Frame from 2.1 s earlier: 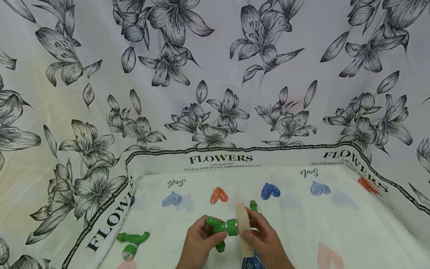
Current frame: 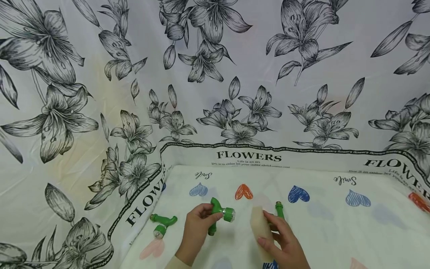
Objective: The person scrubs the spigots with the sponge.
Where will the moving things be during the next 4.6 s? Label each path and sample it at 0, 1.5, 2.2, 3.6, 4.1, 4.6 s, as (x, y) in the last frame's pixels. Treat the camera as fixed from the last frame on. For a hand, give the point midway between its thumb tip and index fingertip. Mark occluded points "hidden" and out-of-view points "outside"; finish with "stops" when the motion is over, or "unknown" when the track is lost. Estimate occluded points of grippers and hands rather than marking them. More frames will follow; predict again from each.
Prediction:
beige sponge: (261, 232) (296, 222) (322, 235) (267, 228) (274, 225) (272, 226)
green spigot: (218, 212) (191, 223) stops
green spigot: (280, 211) (280, 211) (284, 218) (260, 213) (263, 220) (263, 219)
left hand: (216, 212) (217, 206) (267, 210) (251, 202) (252, 208) (251, 207)
right hand: (257, 224) (292, 214) (317, 225) (261, 221) (267, 217) (265, 219)

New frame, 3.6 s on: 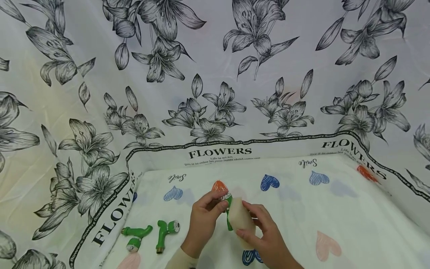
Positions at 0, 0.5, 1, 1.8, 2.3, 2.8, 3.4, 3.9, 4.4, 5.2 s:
beige sponge: (241, 221) (248, 216) (246, 218) (241, 226) (246, 220) (251, 218) (239, 228) (241, 226) (247, 220) (244, 224)
green spigot: (228, 209) (231, 216) (231, 216) (228, 209) (232, 217) (233, 217) (228, 206) (229, 208) (232, 218) (230, 215)

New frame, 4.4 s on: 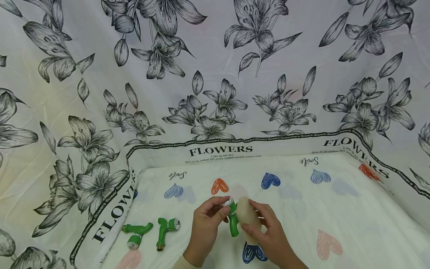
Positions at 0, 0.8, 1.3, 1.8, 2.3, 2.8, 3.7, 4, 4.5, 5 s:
beige sponge: (248, 218) (244, 223) (245, 222) (253, 216) (256, 212) (262, 208) (251, 216) (251, 218) (245, 224) (248, 219)
green spigot: (232, 217) (231, 215) (230, 208) (238, 212) (239, 213) (240, 214) (235, 211) (235, 210) stops
left hand: (226, 204) (224, 203) (219, 197) (226, 209) (227, 212) (226, 213) (223, 209) stops
right hand: (241, 211) (237, 216) (239, 217) (248, 209) (250, 206) (256, 201) (246, 210) (244, 212) (241, 219) (241, 213)

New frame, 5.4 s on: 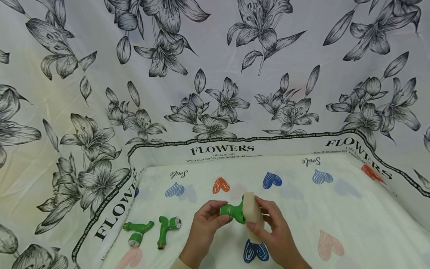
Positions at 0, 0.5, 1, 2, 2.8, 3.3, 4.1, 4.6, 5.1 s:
beige sponge: (253, 214) (261, 209) (252, 215) (249, 214) (256, 209) (244, 221) (251, 214) (257, 209) (249, 217)
left hand: (225, 211) (228, 214) (226, 212) (236, 222) (237, 224) (232, 220) (235, 225) (237, 228) (234, 222)
right hand: (247, 209) (255, 203) (247, 208) (243, 209) (251, 202) (238, 214) (243, 208) (251, 203) (243, 211)

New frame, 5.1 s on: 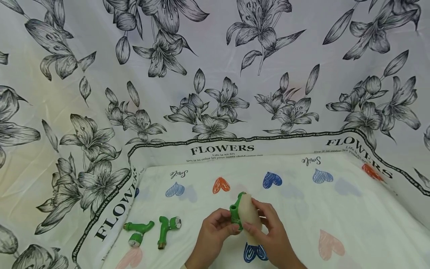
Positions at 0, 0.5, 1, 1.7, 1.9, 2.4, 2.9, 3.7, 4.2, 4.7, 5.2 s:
beige sponge: (249, 217) (239, 226) (244, 222) (250, 222) (248, 225) (241, 226) (244, 227) (244, 229) (240, 229) (247, 221) (246, 221)
green spigot: (236, 211) (231, 201) (231, 204) (234, 207) (233, 207) (229, 203) (231, 206) (231, 206) (229, 203) (233, 208) (233, 210)
left hand: (234, 222) (227, 216) (230, 213) (231, 215) (231, 214) (226, 212) (230, 217) (229, 216) (226, 212) (229, 215) (230, 215)
right hand: (242, 210) (232, 221) (237, 216) (242, 212) (240, 214) (235, 219) (236, 218) (236, 218) (233, 224) (239, 213) (238, 213)

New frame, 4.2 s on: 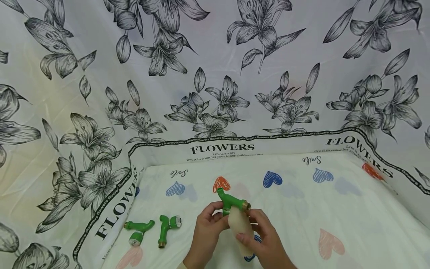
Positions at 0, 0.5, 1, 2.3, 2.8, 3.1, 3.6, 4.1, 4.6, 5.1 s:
beige sponge: (241, 228) (247, 220) (246, 220) (246, 223) (238, 226) (239, 223) (246, 218) (237, 226) (244, 225) (250, 224)
green spigot: (230, 202) (233, 207) (233, 209) (229, 205) (223, 200) (224, 201) (231, 209) (225, 202) (185, 188) (159, 197)
left hand: (226, 210) (230, 214) (230, 214) (230, 214) (225, 208) (224, 209) (226, 209) (221, 206) (181, 192) (150, 200)
right hand: (234, 223) (240, 212) (238, 212) (238, 212) (232, 219) (233, 216) (239, 210) (231, 219) (237, 220) (242, 220)

